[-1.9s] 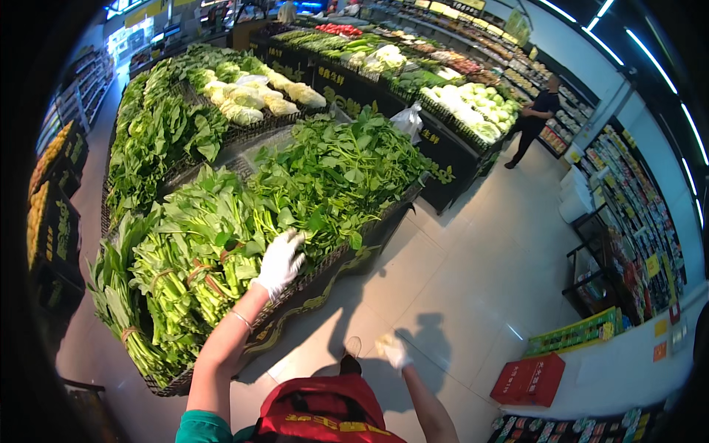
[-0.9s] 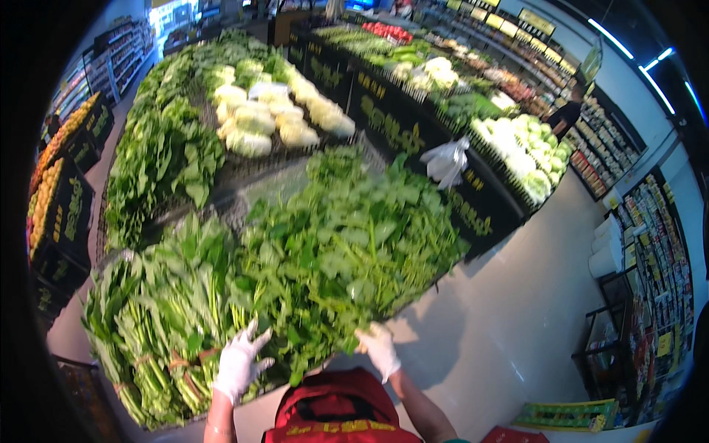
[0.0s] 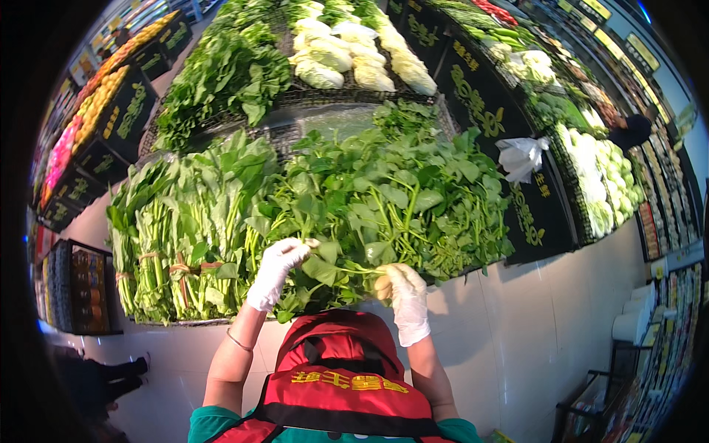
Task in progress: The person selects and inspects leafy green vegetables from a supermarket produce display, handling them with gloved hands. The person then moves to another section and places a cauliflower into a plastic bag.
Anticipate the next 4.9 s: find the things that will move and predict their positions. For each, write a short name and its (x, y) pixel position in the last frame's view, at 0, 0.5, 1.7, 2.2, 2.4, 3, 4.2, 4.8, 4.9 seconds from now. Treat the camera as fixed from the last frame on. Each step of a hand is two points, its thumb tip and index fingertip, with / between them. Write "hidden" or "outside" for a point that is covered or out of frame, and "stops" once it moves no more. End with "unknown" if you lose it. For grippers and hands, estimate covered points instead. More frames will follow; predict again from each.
leafy green sprig: (330, 266) (295, 248) (262, 255) hidden hidden hidden hidden hidden hidden
left hand: (308, 249)/(312, 247) (269, 219)/(272, 216) (242, 237)/(241, 229) (298, 233)/(292, 216) (296, 233)/(292, 219) (324, 270)/(331, 242) (287, 229)/(278, 210) (331, 272)/(333, 266) (350, 287)/(360, 266)
right hand: (391, 267)/(380, 270) (338, 261)/(338, 245) (350, 242)/(349, 242) (434, 195)/(432, 190) (427, 235)/(436, 220) (422, 237)/(431, 227) (374, 306)/(377, 301) (372, 286)/(373, 283) (372, 284)/(375, 280)

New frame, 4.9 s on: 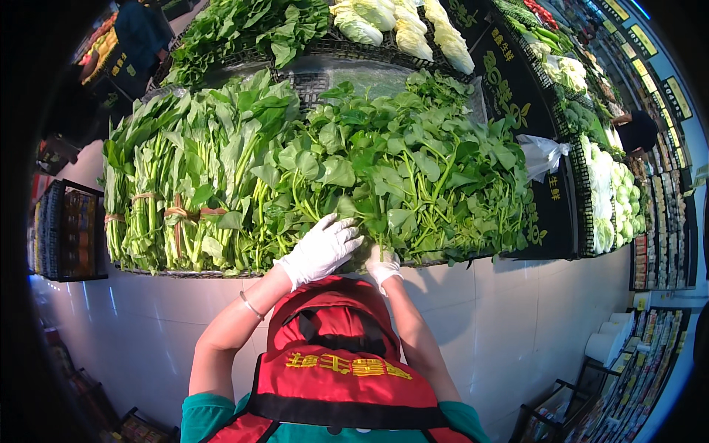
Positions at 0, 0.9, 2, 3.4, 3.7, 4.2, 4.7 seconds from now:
leafy green sprig: hidden (358, 261) (335, 171) hidden hidden hidden hidden
left hand: (349, 257)/(364, 236) (332, 247)/(342, 223) (317, 168)/(326, 157) (354, 239)/(367, 211) (338, 237)/(348, 208) (325, 238)/(332, 214) (315, 239)/(329, 214)
right hand: (369, 255)/(372, 251) (362, 268)/(360, 263) (517, 104)/(516, 110) (349, 256)/(357, 241) (355, 251)/(363, 239) (353, 255)/(362, 230) (363, 261)/(355, 241)

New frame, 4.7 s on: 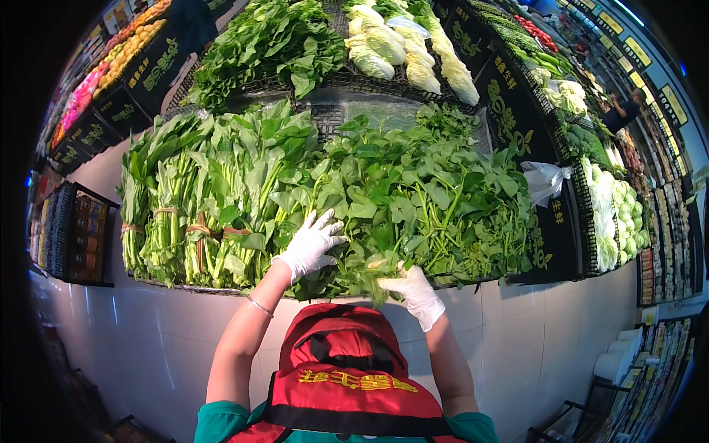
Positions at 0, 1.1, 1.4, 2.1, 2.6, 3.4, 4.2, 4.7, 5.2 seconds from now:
handful of leafy green stems: (374, 271) (359, 198) (368, 195) (343, 187) (366, 202) (345, 207) (322, 211) (324, 211) hidden
left hand: (332, 263)/(345, 239) (349, 214)/(353, 197) (362, 214)/(364, 218) (342, 202)/(352, 202) (355, 214)/(359, 205) (371, 242)/(368, 247) (323, 231)/(332, 245) (355, 246)/(330, 247) (337, 257)/(341, 221)
right hand: (379, 283)/(372, 265) (394, 190)/(377, 190) (397, 197)/(381, 190) (470, 121)/(462, 127) (403, 200)/(393, 190) (363, 234)/(364, 223) (444, 157)/(442, 151) (358, 293)/(377, 287) (372, 292)/(375, 289)

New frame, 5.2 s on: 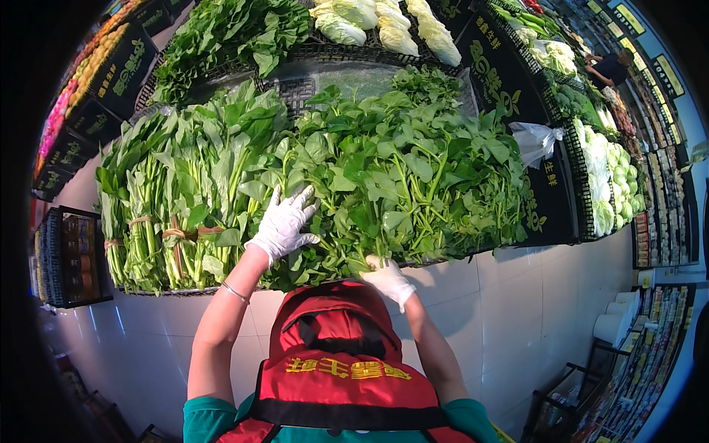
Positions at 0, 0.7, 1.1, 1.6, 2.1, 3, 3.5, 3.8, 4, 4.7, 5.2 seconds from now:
leafy green sprig: hidden (327, 222) (284, 199) (305, 166) hidden hidden hidden hidden hidden hidden hidden
leafy sprig with curved stem: hidden hidden hidden hidden hidden (323, 234) (311, 224) (290, 216) (278, 211) hidden hidden
left hand: (317, 241)/(318, 203) (321, 223)/(338, 204) (284, 196)/(277, 187) (314, 194)/(314, 168) (307, 195)/(306, 166) (301, 235)/(298, 224) (296, 228)/(293, 219) (277, 227)/(272, 220) (277, 218)/(270, 208) (336, 191)/(344, 168) (316, 221)/(310, 178)
right hand: (360, 273)/(363, 269) (336, 256)/(320, 254) (341, 256)/(336, 253) (380, 278)/(384, 278) (376, 259)/(381, 256) (365, 247)/(353, 242) (330, 246)/(328, 249) (362, 224)/(359, 228) (411, 141)/(406, 150) (358, 272)/(359, 266) (327, 274)/(337, 268)

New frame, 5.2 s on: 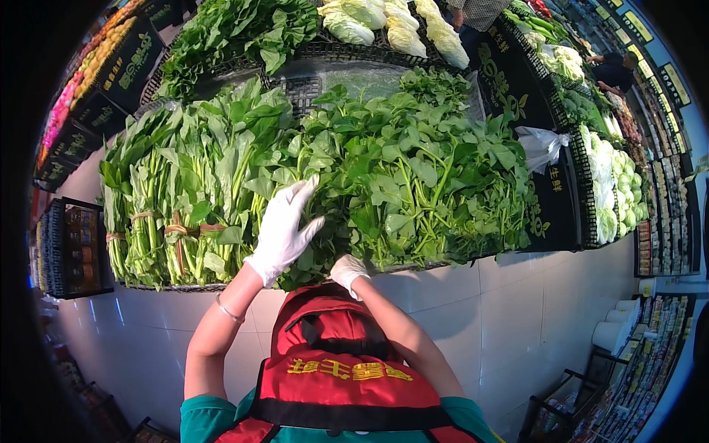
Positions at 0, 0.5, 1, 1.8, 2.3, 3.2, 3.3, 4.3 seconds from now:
handful of leafy green stems: hidden (331, 269) (341, 256) (285, 190) (284, 181) (305, 197) (305, 197) (250, 200)
left hand: (319, 221)/(315, 178) (311, 244)/(316, 202) (304, 260)/(313, 211) (271, 175)/(292, 166) (274, 173)/(296, 167) (304, 195)/(317, 179) (303, 195)/(315, 179) (274, 194)/(279, 187)
right hand: (328, 274)/(338, 268) (345, 275)/(344, 267) (384, 262)/(379, 245) (374, 246)/(368, 237) (447, 101)/(449, 97) (353, 221)/(354, 223) (352, 223)/(354, 224) (349, 225)/(339, 235)

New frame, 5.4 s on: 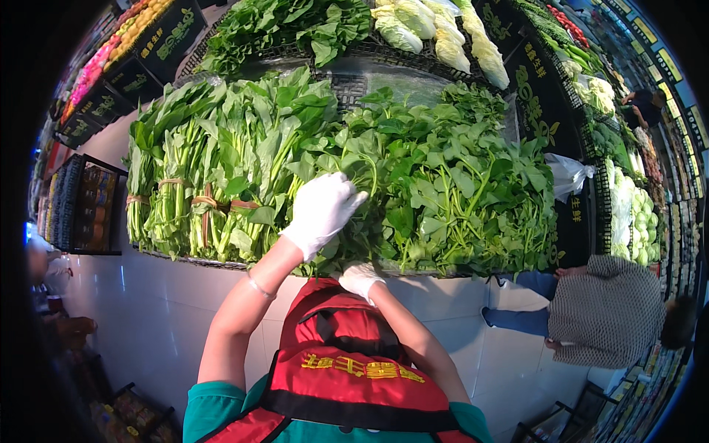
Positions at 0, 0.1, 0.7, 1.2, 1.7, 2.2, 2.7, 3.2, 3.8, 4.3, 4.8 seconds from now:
pile of loose sweet potato leaves: (438, 188) (438, 188) (438, 188) (403, 186) (386, 182) (388, 186) (371, 190) (380, 188) (389, 188) (414, 168) (486, 169)
left hand: (361, 200)/(344, 198) (335, 206)/(324, 204) (325, 280)/(298, 247) (336, 266)/(313, 239) (310, 240)/(280, 224) (385, 242)/(368, 203) (364, 257)/(355, 231) (371, 241)/(345, 211) (434, 254)/(414, 241) (396, 244)/(379, 216) (373, 197)/(373, 198)
right hand: (329, 272)/(347, 272) (323, 259)/(340, 253) (351, 258)/(352, 254) (356, 268)/(360, 257) (301, 216)/(298, 202) (397, 222)/(389, 204) (317, 221)/(306, 207) (391, 215)/(391, 201) (432, 214)/(429, 197) (409, 218)/(406, 200) (499, 209)/(509, 193)

